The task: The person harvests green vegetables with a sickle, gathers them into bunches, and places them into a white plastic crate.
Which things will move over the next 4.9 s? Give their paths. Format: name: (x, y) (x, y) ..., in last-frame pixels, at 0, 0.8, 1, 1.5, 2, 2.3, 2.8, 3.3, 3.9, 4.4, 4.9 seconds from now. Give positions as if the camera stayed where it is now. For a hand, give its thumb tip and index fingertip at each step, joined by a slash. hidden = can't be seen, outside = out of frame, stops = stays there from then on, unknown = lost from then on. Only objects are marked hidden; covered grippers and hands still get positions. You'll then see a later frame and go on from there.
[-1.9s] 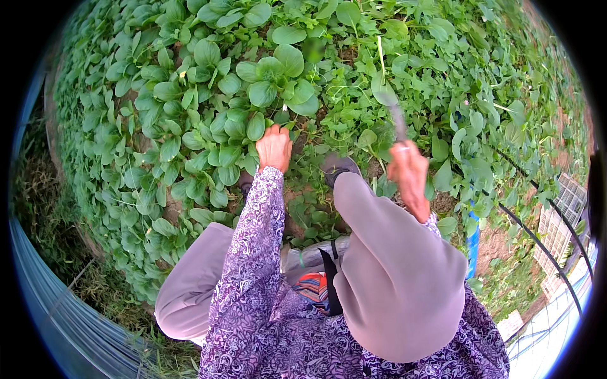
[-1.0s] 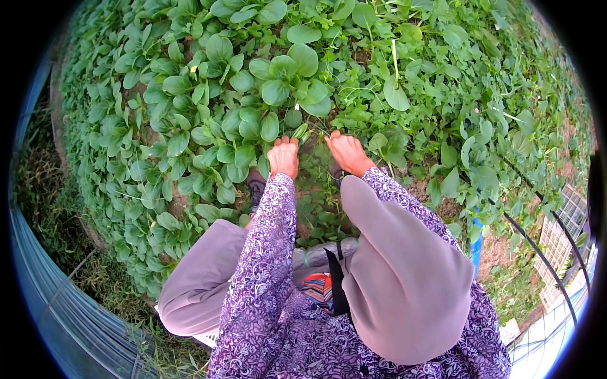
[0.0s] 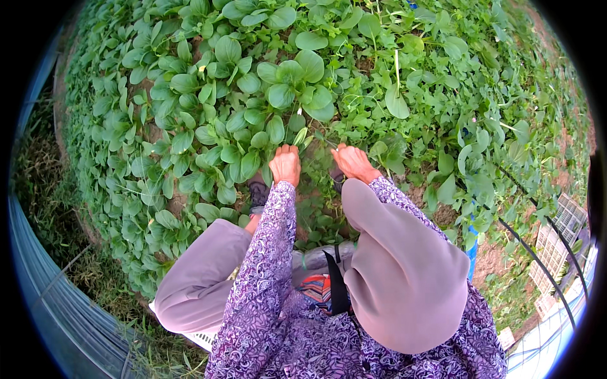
curved sickle with wooden handle: (328, 143) (347, 143) (373, 133) (319, 101) (307, 110) (313, 117) (362, 104) (530, 32) outside (498, 68) (398, 76)
bunch of bok choy: (295, 143) (295, 143) (319, 133) (274, 102) (266, 109) (269, 108) (247, 90) (356, 67) (303, 160) (302, 183) (342, 138)
left hand: (294, 158)/(294, 153) (295, 156)/(297, 152) (313, 144)/(319, 139) (265, 113)/(268, 109) (257, 130)/(264, 121) (259, 122)/(265, 116) (241, 111)/(249, 91) (315, 96)/(318, 46) (270, 184)/(270, 125) (280, 199)/(280, 156) (328, 162)/(326, 138)
right hand: (332, 153)/(339, 151) (350, 153)/(357, 159) (371, 145)/(377, 155) (321, 111)/(330, 119) (309, 117)/(314, 131) (310, 122)/(315, 128) (362, 118)/(365, 130) (506, 42)/(494, 43) (387, 94)/(395, 12) (466, 108)/(464, 64) (363, 115)/(368, 98)

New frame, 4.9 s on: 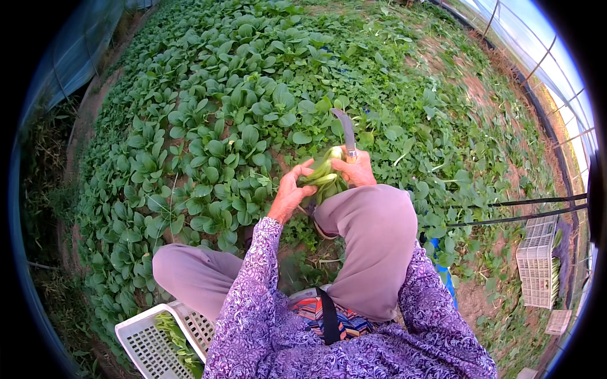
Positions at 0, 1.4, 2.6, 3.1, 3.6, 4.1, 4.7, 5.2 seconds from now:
curved sickle with wooden handle: (349, 139) (340, 156) (322, 146) (319, 149) (316, 161) (330, 135) (346, 143) (385, 133)
bunch of bok choy: (322, 175) (307, 165) (295, 145) (297, 142) (296, 144) (294, 141) (310, 153) (295, 140)
left hand: (315, 191)/(314, 175) (302, 173)/(305, 165) (285, 141)/(287, 142) (288, 139)/(291, 138) (288, 140)/(292, 138) (287, 147)/(290, 141) (309, 161)/(312, 151) (298, 151)/(302, 140)
right hand: (333, 160)/(335, 154) (344, 162)/(350, 164) (323, 152)/(327, 159) (320, 153)/(319, 162) (320, 163)/(325, 172) (320, 141)/(324, 145) (336, 149)/(335, 150) (374, 140)/(374, 141)

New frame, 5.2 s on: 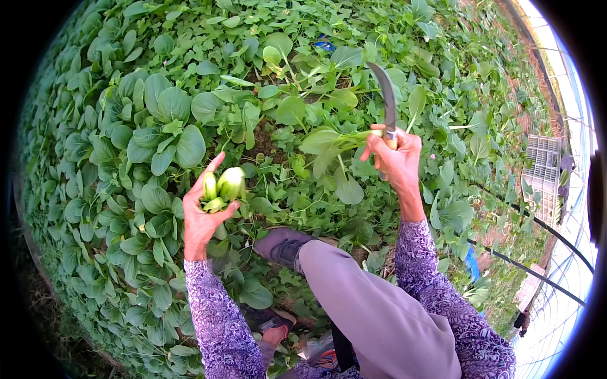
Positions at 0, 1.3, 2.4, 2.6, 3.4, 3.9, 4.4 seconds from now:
curved sickle with wooden handle: (390, 112) (279, 106) (285, 123) (296, 108) (437, 106) (352, 128) (340, 133)
bunch of bok choy: (222, 189) (265, 140) (235, 146) (241, 155) (221, 212) (317, 211) (306, 218)
left hand: (237, 206)/(233, 181) (238, 145)/(245, 140) (217, 163)/(222, 156) (224, 172)/(229, 156) (238, 229)/(221, 209) (312, 233)/(307, 202) (304, 243)/(291, 195)
right hand: (371, 134)/(369, 129) (291, 116)/(299, 130) (292, 130)/(300, 143) (298, 119)/(297, 134) (434, 116)/(420, 108) (325, 163)/(322, 141) (319, 169)/(313, 161)

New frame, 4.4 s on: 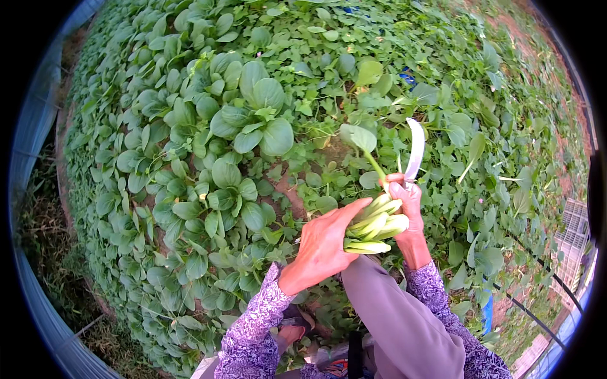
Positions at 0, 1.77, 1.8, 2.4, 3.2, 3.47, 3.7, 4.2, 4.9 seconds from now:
curved sickle with wooden handle: (414, 161) (282, 135) (282, 133) (275, 152) (295, 111) (318, 131) (391, 143) (445, 167) outside
bunch of bok choy: (372, 226) (236, 157) (237, 156) (227, 158) (240, 158) (260, 167) (300, 191) (295, 202) outside
left hand: (364, 247)/(366, 203) (220, 160)/(225, 154) (220, 159)/(225, 154) (210, 163)/(216, 158) (223, 170)/(235, 149) (244, 181)/(254, 155) (281, 201)/(293, 181) (273, 208)/(287, 191) outside/(238, 348)
right hand: (392, 187)/(387, 179) (281, 140)/(293, 153) (281, 139)/(294, 152) (277, 153)/(287, 168) (287, 135)/(292, 133) (303, 146)/(306, 142) (364, 161)/(370, 150) (417, 187)/(427, 165) outside/(299, 372)

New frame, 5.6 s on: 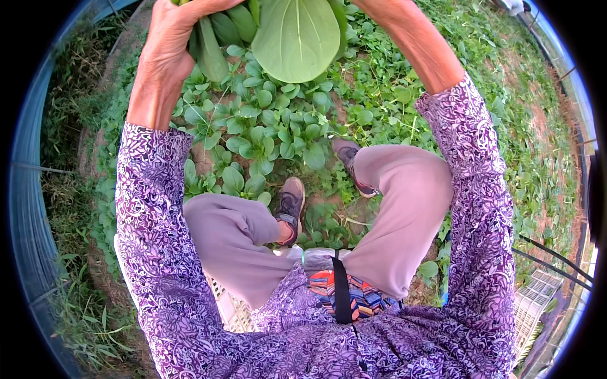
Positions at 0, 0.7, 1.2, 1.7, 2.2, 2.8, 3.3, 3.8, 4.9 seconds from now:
curved sickle with wooden handle: (400, 87) (376, 122) (426, 135) (331, 134) (334, 147) (370, 146) (321, 152) (316, 158) (304, 153)
bunch of bok choy: (261, 21) (248, 108) (343, 158) (315, 145) (315, 151) (331, 170) (302, 166) (301, 170) (284, 168)
left hand: outside (256, 120)/(254, 99) (327, 157)/(332, 152) (302, 146)/(305, 141) (300, 150)/(305, 146) (322, 173)/(327, 167) (288, 167)/(290, 161) (286, 176)/(290, 168) (273, 176)/(274, 170)
right hand: outside (363, 127)/(379, 132) (421, 133)/(418, 136) (337, 141)/(340, 142) (339, 156)/(343, 160) (369, 153)/(370, 164) (325, 165)/(322, 157) (318, 166)/(321, 172) (306, 157)/(312, 158)

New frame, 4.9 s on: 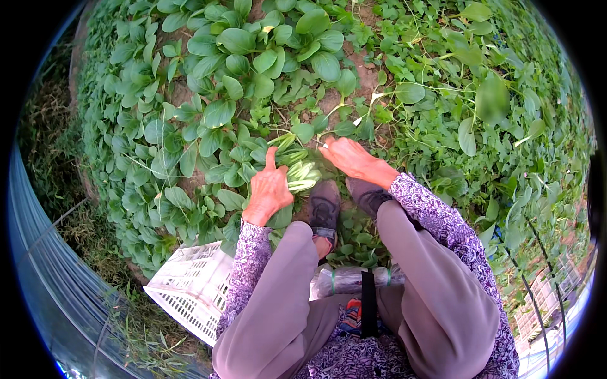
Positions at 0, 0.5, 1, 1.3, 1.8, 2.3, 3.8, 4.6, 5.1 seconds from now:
curved sickle with wooden handle: (320, 143) (319, 144) (319, 146) (307, 143) (311, 146) (318, 147) (328, 133) (275, 134) (348, 49)
bunch of bok choy: (295, 171) (298, 174) (298, 173) (298, 177) (287, 173) (295, 175) (280, 195) (304, 203) (283, 186)
left hand: (283, 188)/(282, 178) (285, 188)/(283, 177) (287, 193)/(284, 179) (283, 193)/(283, 182) (274, 193)/(275, 180) (283, 192)/(281, 184) (272, 216)/(274, 192) (284, 208)/(289, 198) (273, 204)/(271, 186)
right hand: (323, 151)/(332, 148) (323, 156)/(331, 150) (333, 157)/(333, 153) (317, 153)/(320, 147) (321, 154)/(323, 150) (322, 157)/(330, 155) (336, 149)/(348, 141) (299, 168)/(285, 153) (348, 74)/(350, 65)

